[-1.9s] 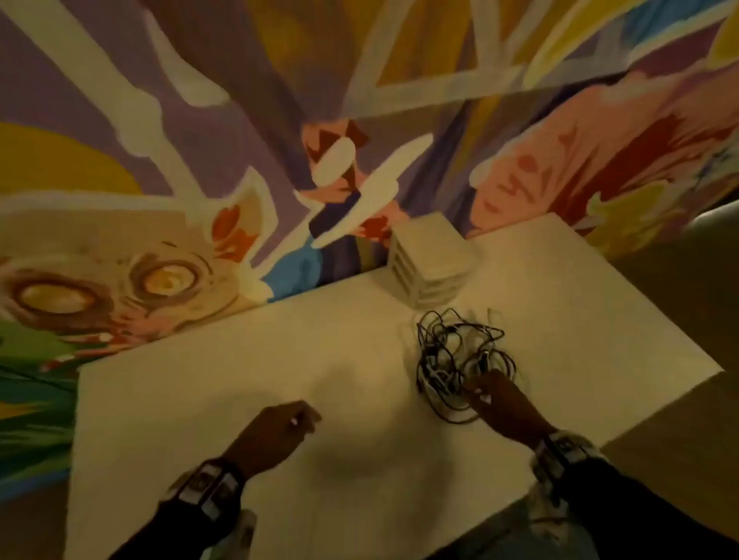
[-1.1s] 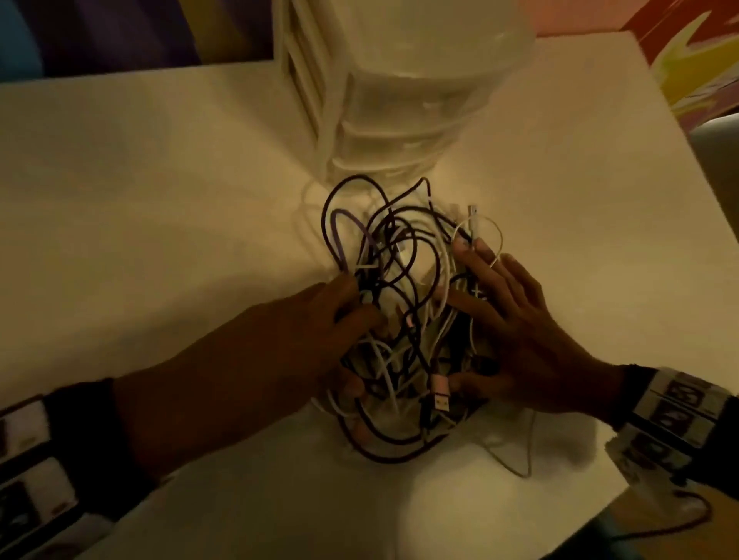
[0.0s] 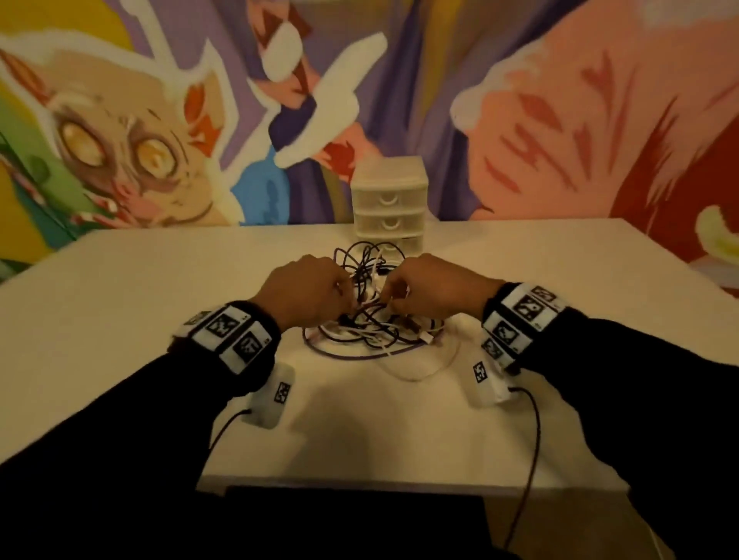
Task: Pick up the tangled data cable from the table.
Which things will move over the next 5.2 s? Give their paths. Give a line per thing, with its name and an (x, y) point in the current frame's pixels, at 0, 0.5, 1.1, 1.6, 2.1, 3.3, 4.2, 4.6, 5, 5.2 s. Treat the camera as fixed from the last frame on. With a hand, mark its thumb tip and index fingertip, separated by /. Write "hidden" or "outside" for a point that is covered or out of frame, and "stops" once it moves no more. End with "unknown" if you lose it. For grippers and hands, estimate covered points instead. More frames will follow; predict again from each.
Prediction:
tangle of black and white cables: (369, 314) (364, 311) (333, 292) (342, 292) (347, 293) (336, 284) (338, 285) (341, 284) (325, 281) (326, 284)
purple braided data cable: (352, 357) (352, 357) (321, 228) (339, 220) (354, 208) (312, 235) (342, 209) (356, 212) (319, 216) (331, 218)
left hand: (347, 297)/(347, 304) (350, 293)/(343, 291) (278, 185)/(286, 188) (253, 209)/(274, 215) (249, 213)/(273, 218) (286, 202)/(294, 218) (327, 286)/(321, 239) (349, 266)/(351, 259) (316, 228)/(322, 231) (326, 231)/(333, 230)
right hand: (391, 306)/(384, 303) (379, 304)/(381, 298) (351, 280)/(356, 277) (352, 253)/(355, 244) (366, 270)/(364, 256) (358, 300)/(355, 297) (361, 219)/(359, 226) (369, 208)/(367, 211) (340, 278)/(337, 278) (341, 273)/(342, 275)

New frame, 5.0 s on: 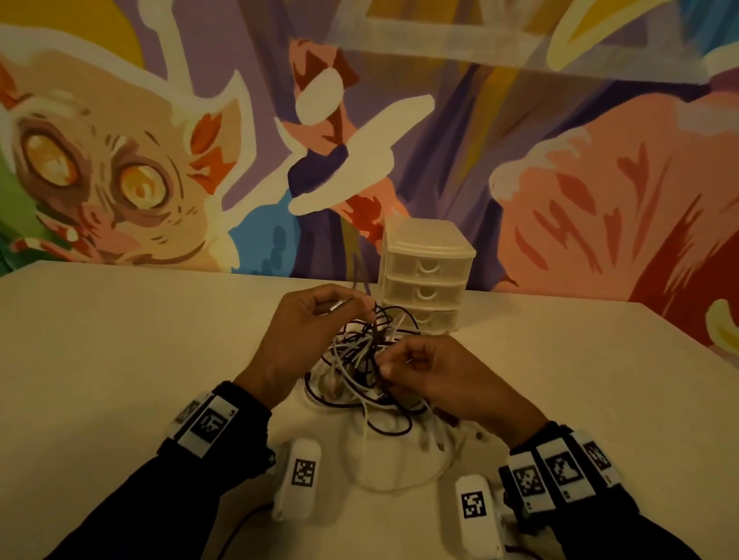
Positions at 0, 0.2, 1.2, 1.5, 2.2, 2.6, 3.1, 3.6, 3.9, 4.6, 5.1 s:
tangle of black and white cables: (367, 369) (368, 374) (406, 367) (400, 385) (385, 386) (383, 378) (370, 379) (385, 387) (378, 387) (384, 394) (399, 380)
purple braided data cable: (367, 286) (382, 290) (462, 252) (419, 279) (375, 302) (394, 276) (427, 283) (426, 299) (430, 279) (415, 298) (475, 299)
left hand: (364, 302)/(372, 306) (380, 308)/(387, 307) (358, 358)/(377, 345) (381, 327)/(391, 308) (389, 331)/(391, 323) (369, 346)/(360, 335) (342, 331)/(334, 323) (402, 339)/(396, 328) (372, 314)/(374, 326) (390, 306)/(394, 288) (391, 327)/(393, 294)
right hand: (385, 366)/(379, 366) (386, 359)/(386, 361) (471, 276)/(473, 275) (431, 294)/(433, 292) (389, 355)/(395, 345) (400, 328)/(407, 329) (427, 305)/(427, 306) (426, 298)/(423, 305) (382, 348)/(412, 331) (389, 341)/(395, 339) (423, 323)/(419, 314)

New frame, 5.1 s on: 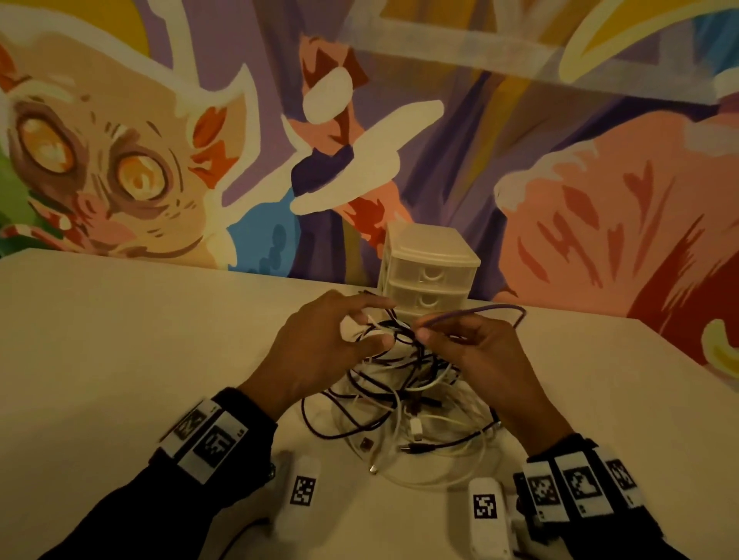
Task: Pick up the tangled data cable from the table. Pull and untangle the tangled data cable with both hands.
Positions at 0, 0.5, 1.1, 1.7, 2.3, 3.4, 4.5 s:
tangle of black and white cables: (398, 390) (413, 390) (409, 386) (417, 383) (404, 365) (369, 383) (392, 379)
purple braided data cable: (479, 309) (512, 303) (488, 337) (517, 297) (517, 290) (288, 348) (409, 214)
left hand: (392, 335)/(395, 300) (399, 315)/(390, 326) (386, 295)/(374, 309) (410, 316)/(388, 321) (364, 289)/(355, 271) (250, 395)/(220, 377) (373, 191)/(352, 190)
right hand: (425, 332)/(421, 322) (470, 317)/(461, 312) (436, 351)/(441, 331) (510, 287)/(483, 304) (558, 309)/(572, 343) (349, 331)/(346, 337) (416, 240)/(417, 251)

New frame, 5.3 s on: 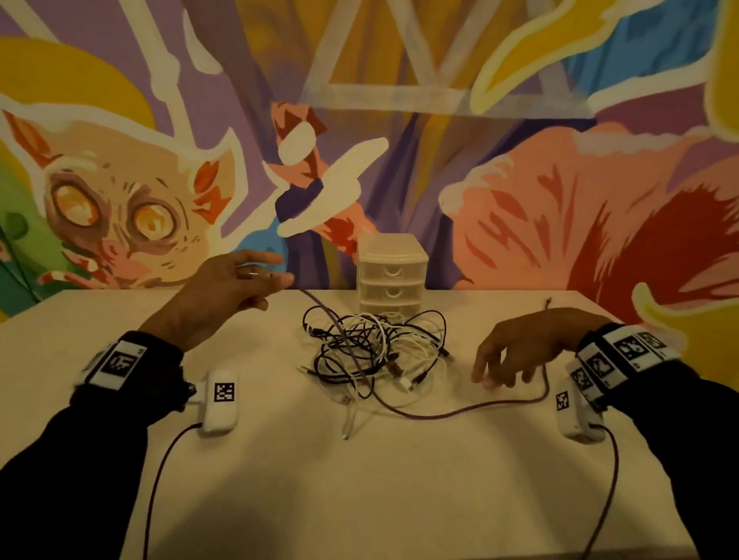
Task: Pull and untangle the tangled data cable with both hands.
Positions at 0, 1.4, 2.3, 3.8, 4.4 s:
tangle of black and white cables: (372, 352) (355, 350) (373, 340) (381, 339) (375, 343)
purple braided data cable: (445, 415) (384, 433) (379, 442) (390, 391) (381, 386)
white data cable: hidden hidden hidden (399, 272) (350, 309)
left hand: (287, 276)/(284, 261) (311, 384)/(299, 401) (301, 380)/(300, 396) (354, 300)/(358, 304) (347, 303)/(342, 295)
right hand: (489, 385)/(476, 383) (339, 361)/(342, 366) (349, 272)/(345, 272) (395, 276)/(396, 272) (356, 321)/(358, 313)

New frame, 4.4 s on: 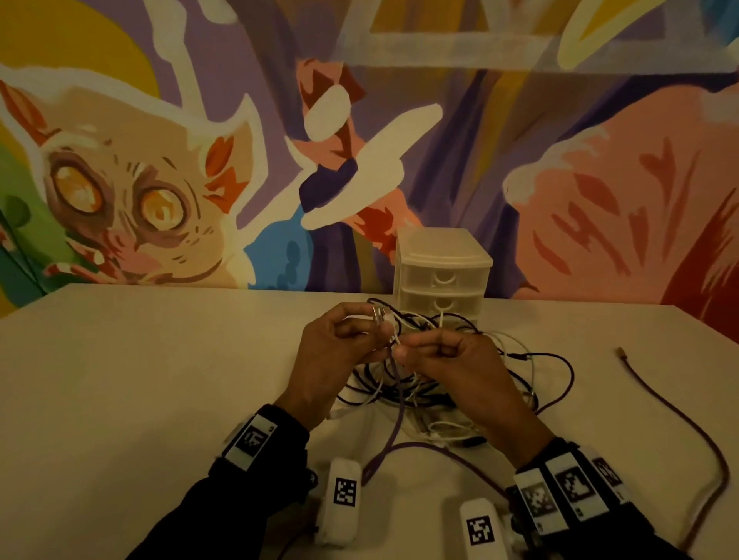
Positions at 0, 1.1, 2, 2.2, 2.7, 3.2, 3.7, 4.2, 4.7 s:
tangle of black and white cables: (421, 375) (414, 370) (409, 373) (410, 377) (441, 384) (423, 378) (421, 376) (427, 388) (444, 381)
purple braided data cable: (433, 448) (434, 442) (414, 438) (420, 440) (505, 445) (424, 436) (420, 436) (414, 443) (416, 452)
white data cable: (390, 333) (383, 285) (384, 228) (376, 290) (446, 320) (434, 279) (455, 267) (410, 261) (506, 244)
left hand: (387, 326)/(380, 312) (332, 258)/(343, 252) (268, 271)/(291, 265) (268, 262)/(278, 264) (451, 336)/(437, 346) (392, 295)/(407, 312) (375, 303)/(386, 321) (407, 341)/(410, 335) (417, 351)/(428, 333)
right hand: (400, 352)/(401, 339) (427, 317)/(425, 317) (432, 227)/(436, 233) (443, 313)/(430, 311) (466, 311)/(471, 300) (457, 301)/(456, 294) (497, 280)/(493, 281) (450, 322)/(438, 307) (523, 274)/(523, 259)

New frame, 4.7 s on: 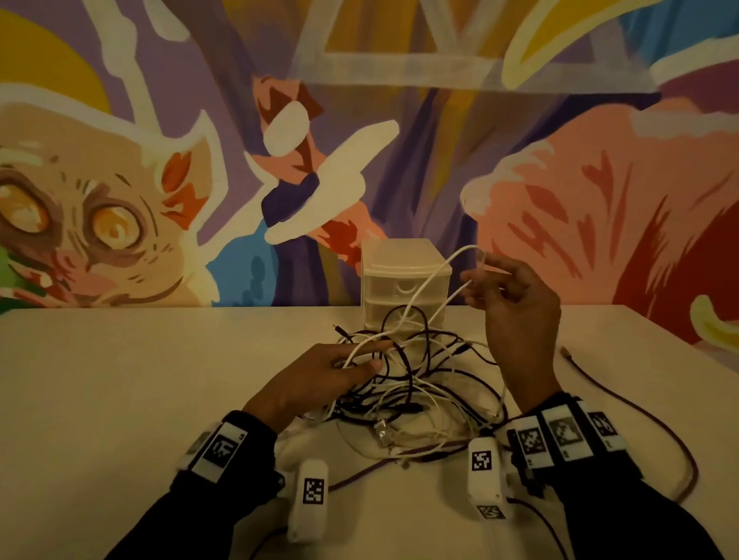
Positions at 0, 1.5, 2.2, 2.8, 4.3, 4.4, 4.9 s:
tangle of black and white cables: (406, 390) (388, 385) (377, 388) (367, 378) (390, 386) (395, 387) (397, 441)
purple braided data cable: (381, 464) (385, 467) (388, 459) (393, 463) (504, 448) (509, 449) (521, 465)
white data cable: (460, 253) (471, 284) (423, 366) (439, 278) (445, 274) (449, 291) (367, 305)
left hand: (380, 361)/(390, 342) (368, 334)/(381, 358) (339, 322)/(377, 352) (329, 317)/(376, 350) (321, 317)/(371, 360) (325, 315)/(370, 357) (324, 259)/(332, 270)
right hand: (477, 281)/(476, 266) (505, 264)/(505, 255) (427, 339)/(447, 359) (483, 222)/(473, 241) (489, 233)/(485, 234) (507, 238)/(511, 229) (563, 332)/(559, 339)

